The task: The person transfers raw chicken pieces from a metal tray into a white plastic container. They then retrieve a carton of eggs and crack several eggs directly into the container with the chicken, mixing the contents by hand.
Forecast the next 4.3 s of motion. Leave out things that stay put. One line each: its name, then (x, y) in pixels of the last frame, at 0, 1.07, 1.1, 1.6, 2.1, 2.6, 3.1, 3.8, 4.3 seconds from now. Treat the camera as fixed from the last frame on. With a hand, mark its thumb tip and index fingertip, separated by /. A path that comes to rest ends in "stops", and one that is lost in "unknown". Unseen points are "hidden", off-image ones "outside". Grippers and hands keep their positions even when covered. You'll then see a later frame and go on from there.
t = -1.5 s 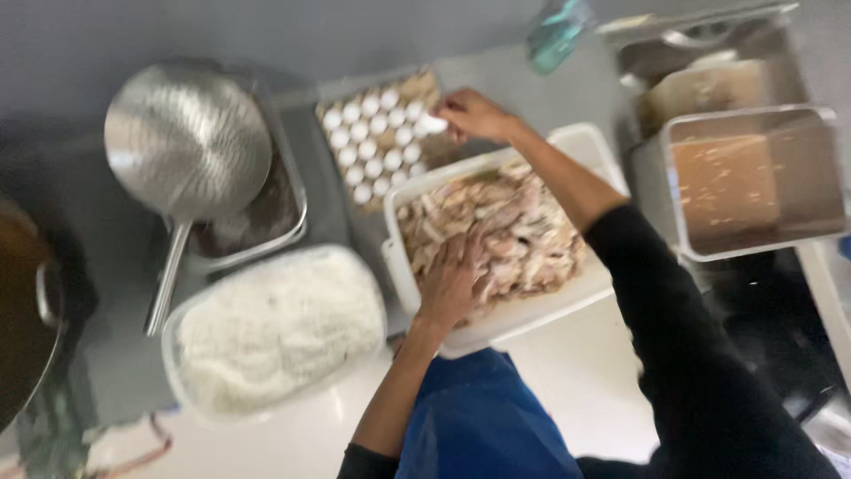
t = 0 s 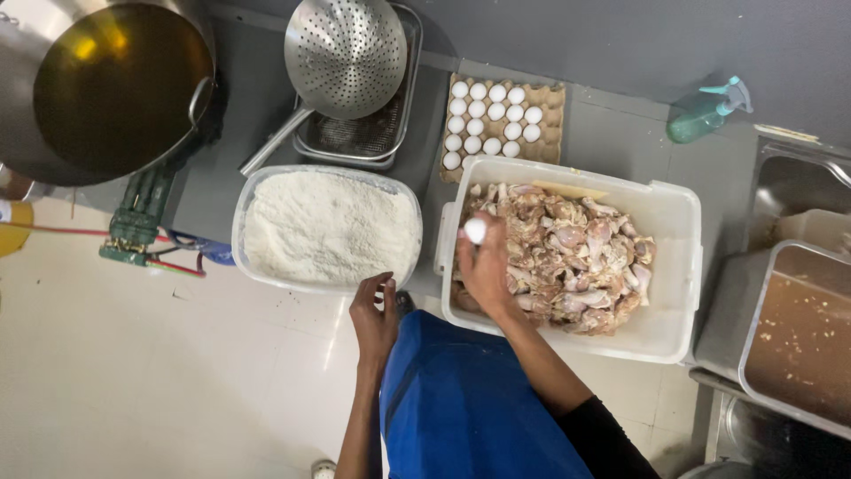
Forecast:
white egg: (475, 230) (556, 253) (559, 252) (607, 247) (605, 235) (604, 230) (573, 137) (554, 154) (554, 154)
white egg: (532, 133) (532, 133) (532, 133) (532, 133) (532, 133) (532, 133) (532, 133) (530, 137) (587, 96)
left hand: (389, 280)/(391, 273) (544, 253)/(560, 237) (545, 253)/(563, 237) (591, 248)/(610, 230) (595, 245)/(602, 226) (596, 236)/(604, 210) (513, 262)/(510, 242) (510, 261)/(507, 237) (518, 263)/(513, 238)
right hand: (460, 235)/(472, 217) (550, 259)/(553, 243) (552, 258)/(555, 241) (599, 258)/(614, 236) (597, 250)/(604, 228) (607, 223)/(593, 211) (562, 147)/(563, 122) (527, 145)/(539, 132) (594, 109)/(593, 86)

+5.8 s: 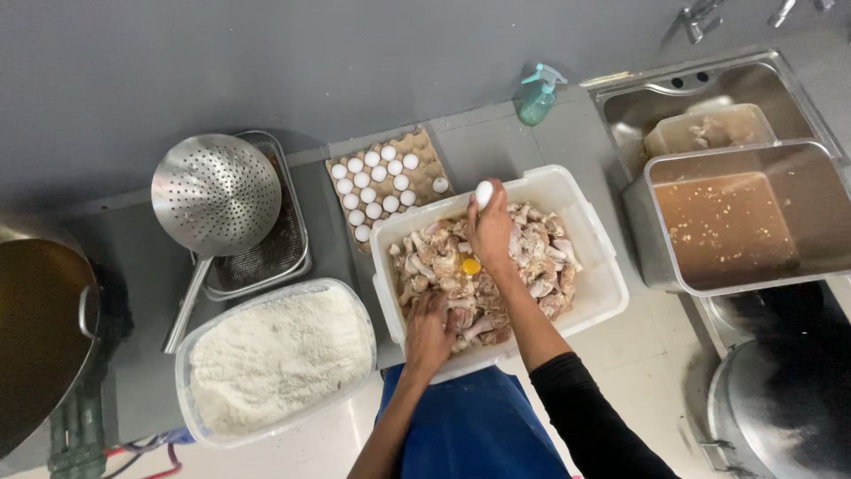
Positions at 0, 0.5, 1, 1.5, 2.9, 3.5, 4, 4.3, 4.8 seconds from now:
white egg: (484, 194) (449, 214) (465, 231) (477, 249) (476, 248) (533, 197) (484, 231) (479, 188) (431, 155)
right hand: (471, 190)/(489, 171) (456, 214)/(441, 206) (467, 236)/(462, 227) (479, 259)/(475, 243) (481, 255)/(481, 236) (542, 206)/(542, 181) (491, 245)/(492, 214) (483, 190)/(474, 187) (423, 156)/(434, 153)

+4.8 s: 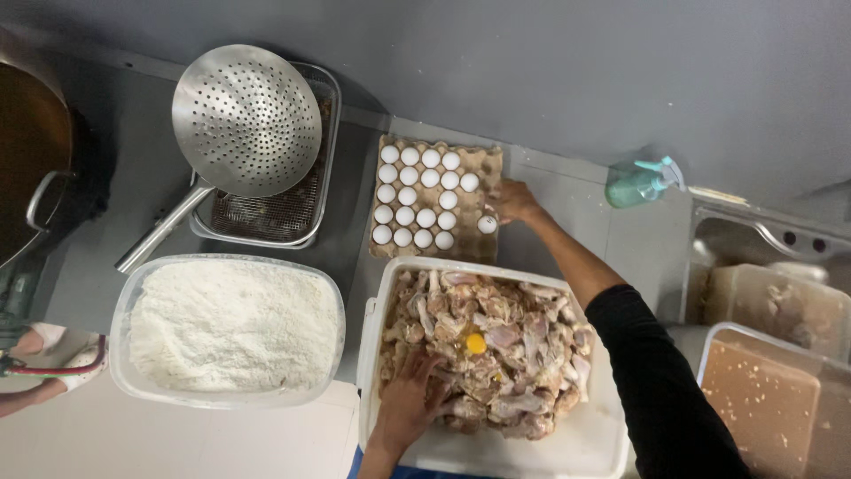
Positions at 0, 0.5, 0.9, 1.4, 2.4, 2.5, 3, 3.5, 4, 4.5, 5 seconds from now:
white egg: (469, 182) (468, 189) (482, 162) (547, 280) (544, 294) (530, 308) (551, 378) (544, 395) (575, 406) outside (570, 325)
left hand: (449, 388)/(442, 356) (447, 370)/(436, 354) (446, 378)/(435, 356) (443, 387)/(445, 356) (447, 395)/(450, 360) (448, 396)/(452, 359) (444, 401)/(451, 362) (438, 406)/(446, 367) (441, 402)/(449, 365) (440, 407)/(448, 368) (452, 396)/(453, 357)
right hand: (482, 196)/(494, 194) (467, 204)/(475, 180) (475, 174)/(484, 168) (541, 265)/(555, 257) (548, 285)/(543, 276) (548, 299)/(531, 283) (548, 384)/(551, 353) (538, 393)/(540, 376) (563, 406)/(585, 382) outside (579, 331)/(558, 308)

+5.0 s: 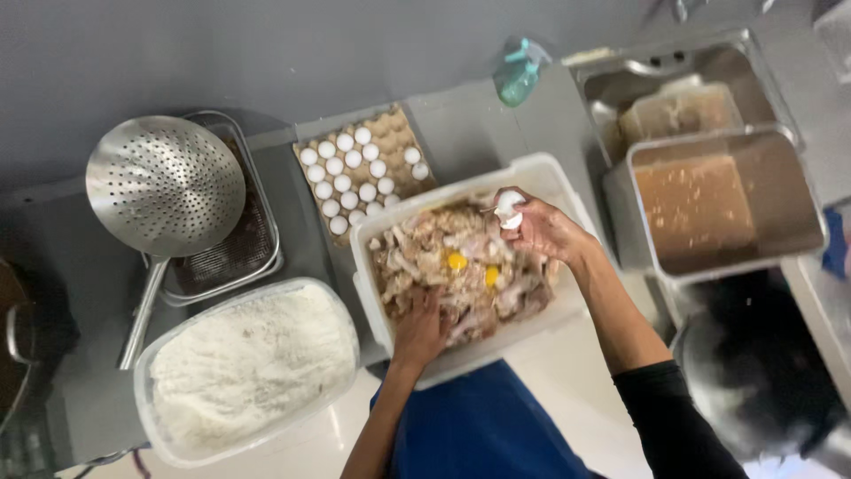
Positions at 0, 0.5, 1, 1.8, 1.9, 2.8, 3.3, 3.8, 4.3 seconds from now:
white egg: (509, 208) (413, 157) (411, 158) stops
white egg: (378, 168) (378, 168) (384, 173) (396, 252) (381, 273) (525, 259) (546, 252) (760, 163) (494, 216)
left hand: (452, 315)/(439, 286) (450, 306)/(433, 287) (443, 304)/(427, 287) (458, 307)/(445, 286) (454, 311)/(448, 294) (464, 334)/(446, 292) (462, 334)/(445, 293) (465, 335)/(447, 293) (459, 325)/(445, 285)
right hand: (516, 207)/(496, 201) (413, 167)/(402, 155) (387, 181)/(386, 170) (393, 266)/(385, 245) (378, 285)/(375, 259) (521, 268)/(516, 256) (542, 258)/(547, 235) (740, 187)/(788, 150) (491, 237)/(486, 220)

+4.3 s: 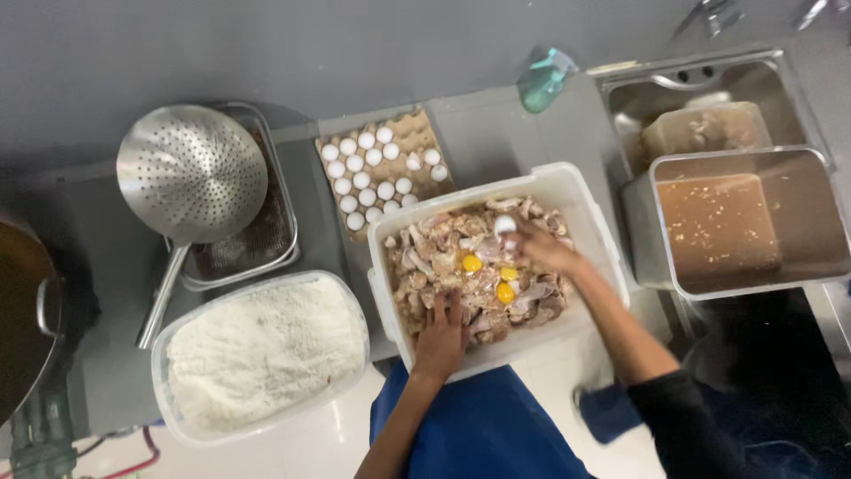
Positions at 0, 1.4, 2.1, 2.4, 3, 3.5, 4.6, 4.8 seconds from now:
white egg: (505, 226) (435, 146) stops
white egg: (403, 185) (404, 179) (406, 303) (387, 314) (534, 266) (579, 261) (603, 231) (603, 230)
left hand: (468, 335)/(454, 293) (455, 305)/(448, 280) (484, 345)/(478, 325) (481, 344)/(466, 313) stops
right hand: (502, 247)/(497, 230) (415, 199)/(413, 190) (411, 303)/(407, 280) (391, 312)/(392, 290) (534, 269)/(531, 248) (564, 256)/(570, 243) (586, 231)/(601, 213) (584, 230)/(600, 209)

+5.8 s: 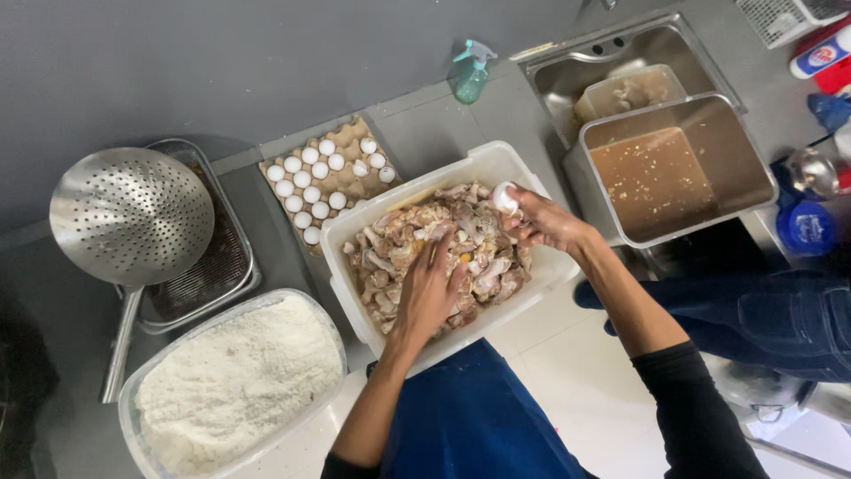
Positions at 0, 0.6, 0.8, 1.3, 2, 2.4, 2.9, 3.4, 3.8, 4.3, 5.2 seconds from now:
white egg: (507, 197) (478, 199) (479, 199) (482, 190) (491, 178) (501, 147) (453, 229) (376, 184) (354, 196) (348, 196) (333, 198)
white egg: (338, 200) (338, 200) (338, 200) (338, 200) (338, 200) (338, 200) (338, 200) (338, 200) (338, 200) (315, 209) (322, 288)
left hand: (462, 267)/(447, 228) (476, 209)/(468, 187) (474, 208)/(470, 184) (477, 204)/(476, 174) (475, 193)/(490, 158) (488, 169)/(509, 125) (461, 236)/(457, 205) (417, 266)/(394, 249) (397, 303)/(369, 289) (405, 320)/(381, 305) (423, 333)/(413, 316)
right hand: (511, 189)/(494, 207) (483, 212)/(488, 201) (485, 213)/(493, 202) (489, 204)/(492, 190) (496, 194)/(505, 176) (509, 157)/(513, 140) (465, 232)/(455, 219) (381, 196)/(373, 187) (358, 188)/(349, 192) (325, 214)/(324, 206) (332, 296)/(327, 273)

